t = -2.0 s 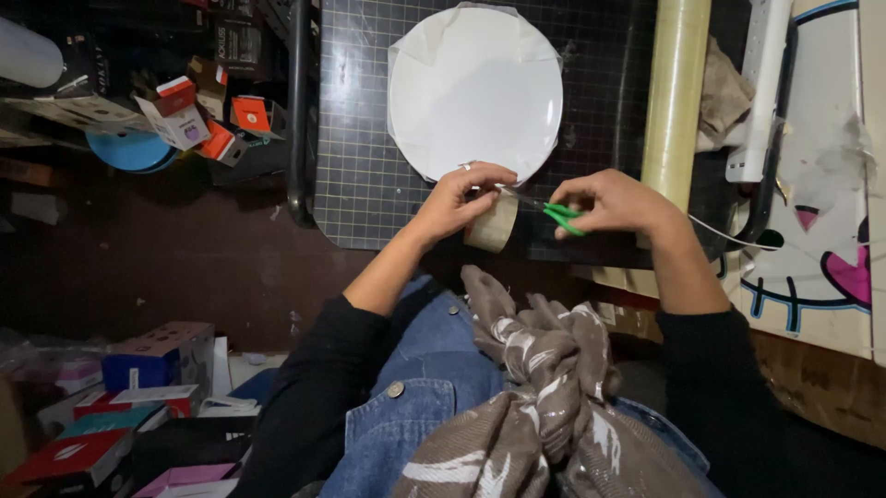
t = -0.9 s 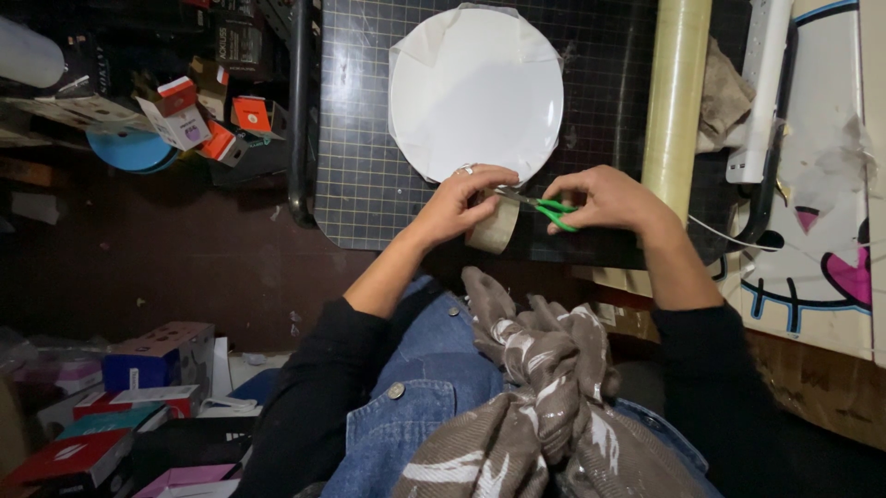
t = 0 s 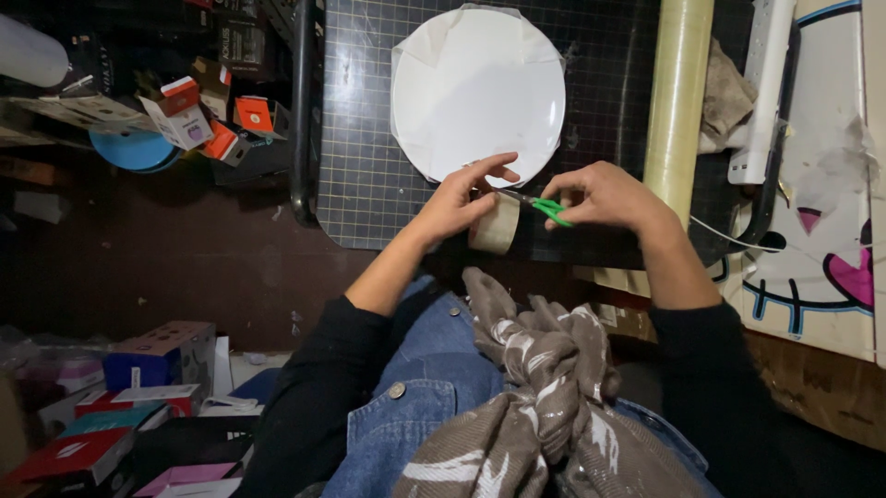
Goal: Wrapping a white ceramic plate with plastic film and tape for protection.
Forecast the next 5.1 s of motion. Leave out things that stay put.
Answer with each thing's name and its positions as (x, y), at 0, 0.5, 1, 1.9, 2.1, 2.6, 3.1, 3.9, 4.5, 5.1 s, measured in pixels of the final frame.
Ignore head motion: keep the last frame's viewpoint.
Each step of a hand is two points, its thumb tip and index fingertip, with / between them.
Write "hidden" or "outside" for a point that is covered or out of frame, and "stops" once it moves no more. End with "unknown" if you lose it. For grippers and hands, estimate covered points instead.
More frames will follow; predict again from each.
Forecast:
green-handled scissors: (533, 202) (580, 205) (582, 207) (587, 214) stops
small piece of clear tape: (496, 177) (492, 174) (485, 174) hidden hidden hidden hidden (453, 164) stops
left hand: (491, 199)/(513, 154) (491, 200)/(510, 154) (491, 204)/(502, 157) (494, 205)/(499, 161) (492, 205)/(492, 159) (490, 214)/(490, 161) (496, 213)/(501, 165) (496, 226)/(459, 169) (488, 220)/(458, 167) (487, 218)/(459, 166)
right hand: (551, 230)/(546, 206) (591, 235)/(606, 214) (542, 215)/(539, 200) (501, 223)/(509, 198) (502, 221)/(508, 206) (506, 216)/(507, 211) (505, 217)/(511, 211) (501, 229)/(508, 222) (502, 223)/(513, 218) (510, 220)/(517, 221)

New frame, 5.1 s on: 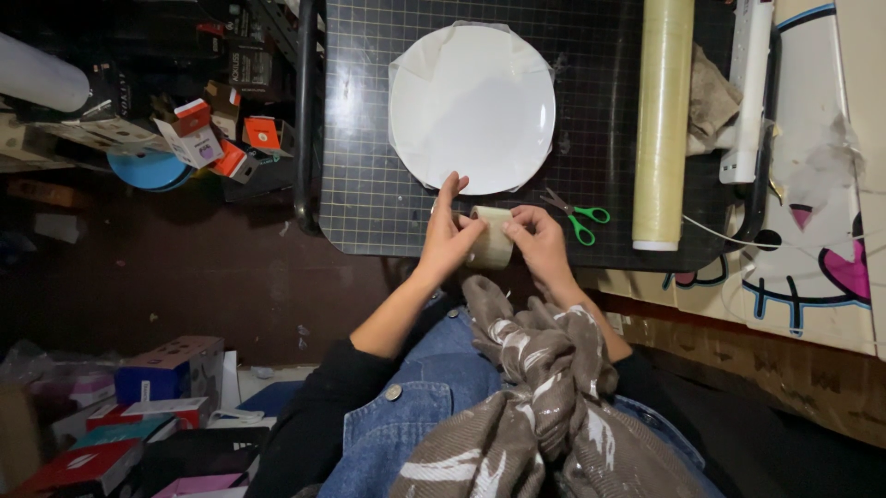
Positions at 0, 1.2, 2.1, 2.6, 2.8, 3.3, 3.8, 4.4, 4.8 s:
roll of clear packing tape: (490, 237) (553, 169) (616, 19) stops
small piece of clear tape: (451, 174) (452, 153) (520, 174) (525, 182) (526, 183) (556, 122) (568, 2) (582, 12) (565, 33)
left hand: (481, 225)/(453, 176) (470, 205)/(451, 158) (471, 164)/(503, 161) (494, 168)/(505, 171) (494, 161)/(508, 166) (410, 135)/(421, 129) (438, 69)/(434, 41) (484, 57)/(493, 52) (482, 68)/(487, 63)
right hand: (504, 227)/(511, 229) (564, 188)/(580, 176) (560, 120)/(511, 179) (527, 177)/(522, 178) (526, 173)/(522, 171) (569, 103)/(564, 96) (529, 73)/(577, 3) (544, 63)/(591, 11) (543, 89)/(567, 39)

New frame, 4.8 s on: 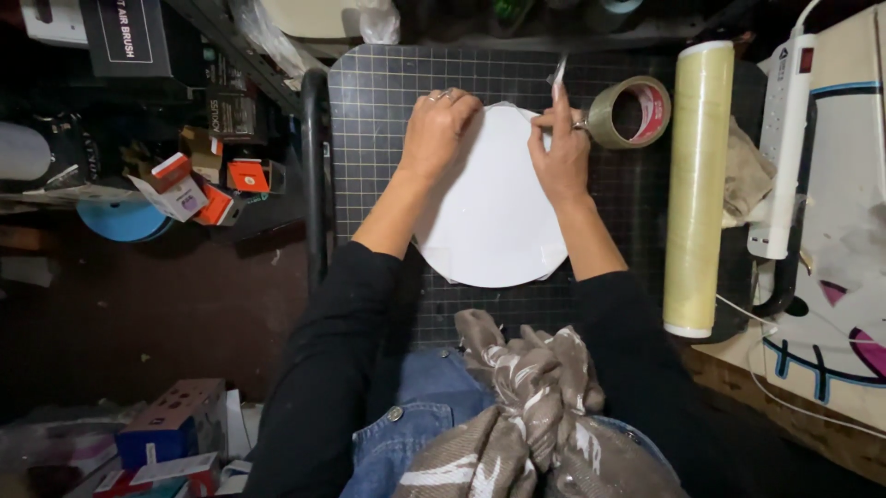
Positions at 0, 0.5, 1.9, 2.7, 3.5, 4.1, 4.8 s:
small piece of clear tape: (559, 72) (557, 80) (508, 101) (513, 107) (508, 114) (511, 116) (513, 119)
left hand: (473, 113)/(478, 108) (513, 112)/(514, 95) (479, 113)/(474, 85) (474, 115)/(469, 67) (478, 116)/(490, 66) (485, 118)/(491, 107) (484, 116)/(491, 107)
right hand: (536, 126)/(561, 82) (535, 141)/(557, 93) (532, 106)/(513, 99) (527, 130)/(510, 108) (549, 110)/(509, 110) (542, 134)/(504, 122) (543, 143)/(565, 89)

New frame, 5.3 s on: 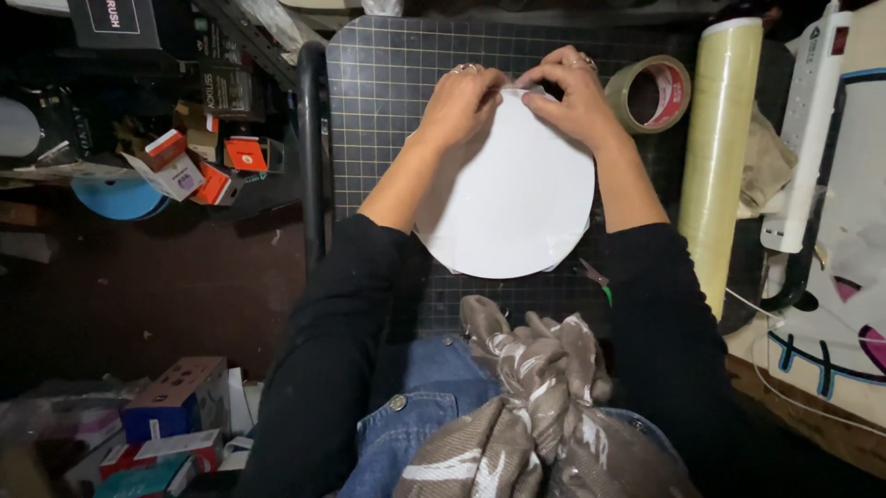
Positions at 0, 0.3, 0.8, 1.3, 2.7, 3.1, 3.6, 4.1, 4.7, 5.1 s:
left hand: (495, 96)/(502, 85) (495, 95)/(498, 85) (496, 94)/(499, 85) (496, 92)/(498, 78) (501, 98)/(498, 89) (488, 122)/(498, 88) (492, 106)/(498, 88) (491, 100)/(496, 86) (493, 97)/(496, 80) (477, 94)/(484, 67)
right hand: (526, 100)/(523, 86) (531, 97)/(531, 88) (523, 101)/(527, 87) (528, 93)/(528, 85) (521, 94)/(532, 100) (519, 121)/(528, 98) (514, 101)/(529, 94) (529, 108)/(525, 93) (585, 157)/(596, 133) (575, 224)/(581, 205)

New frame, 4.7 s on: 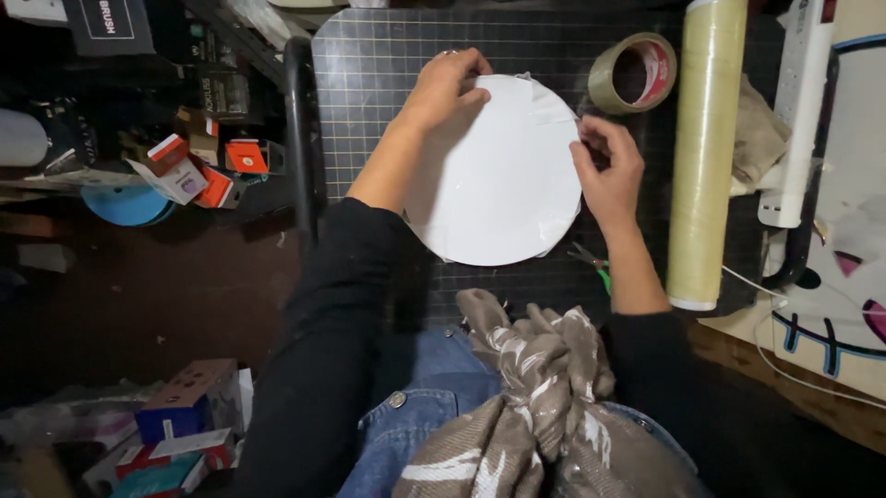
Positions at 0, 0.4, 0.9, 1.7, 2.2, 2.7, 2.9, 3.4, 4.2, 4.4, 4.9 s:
long yellowish roll of plastic film: (705, 148) (705, 148) (716, 147) (682, 160) (643, 163) (587, 245) (562, 278) (502, 286) (483, 289) (467, 292) (467, 288)
left hand: (482, 95)/(484, 77) (467, 93)/(473, 67) (449, 147)/(444, 110) (446, 241)/(435, 213) (425, 241)/(406, 209) (451, 257)/(429, 209) (478, 267)/(492, 226) (475, 259)/(480, 240) (460, 269)/(467, 248) (441, 285)/(454, 255) (440, 297)/(452, 253)
right hand: (575, 148)/(584, 124) (569, 216)/(575, 197) (658, 219)/(701, 198) (640, 206)/(697, 188) (632, 254)/(683, 210) (606, 267)/(622, 231) (593, 261)/(584, 253) (544, 271)/(562, 230) (625, 225)/(629, 210) (699, 221)/(700, 207) (586, 270)/(598, 239)

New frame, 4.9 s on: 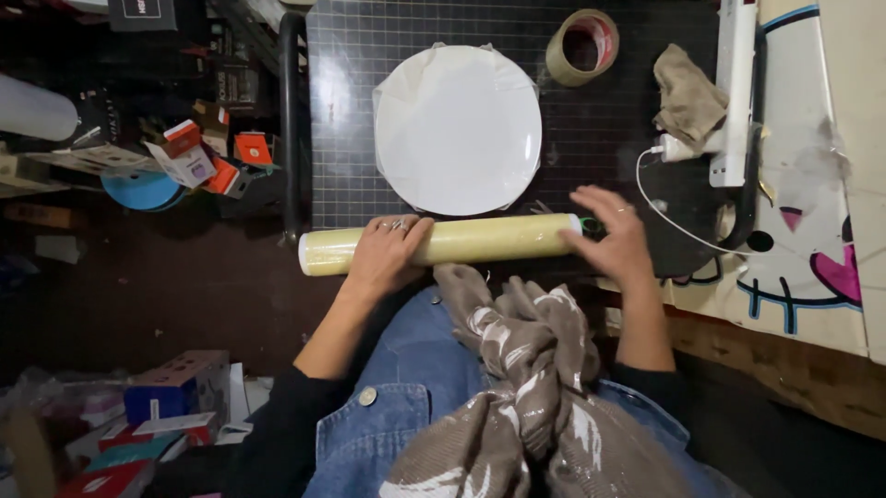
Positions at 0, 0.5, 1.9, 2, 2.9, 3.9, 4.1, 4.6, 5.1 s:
green-handled scissors: (588, 225) (585, 231) (580, 198) stops
long yellowish roll of plastic film: (440, 242) (434, 246) (439, 223) stops
left hand: (419, 267)/(430, 220) (413, 273)/(422, 223) (436, 226)/(435, 207) (437, 218)/(437, 214) (448, 197)/(441, 198) (454, 198)/(452, 198) (456, 205)/(456, 203) (458, 195)/(460, 197) (459, 191)/(455, 190)
right hand: (562, 234)/(571, 200) (584, 256)/(579, 215) (544, 228)/(549, 219) stops

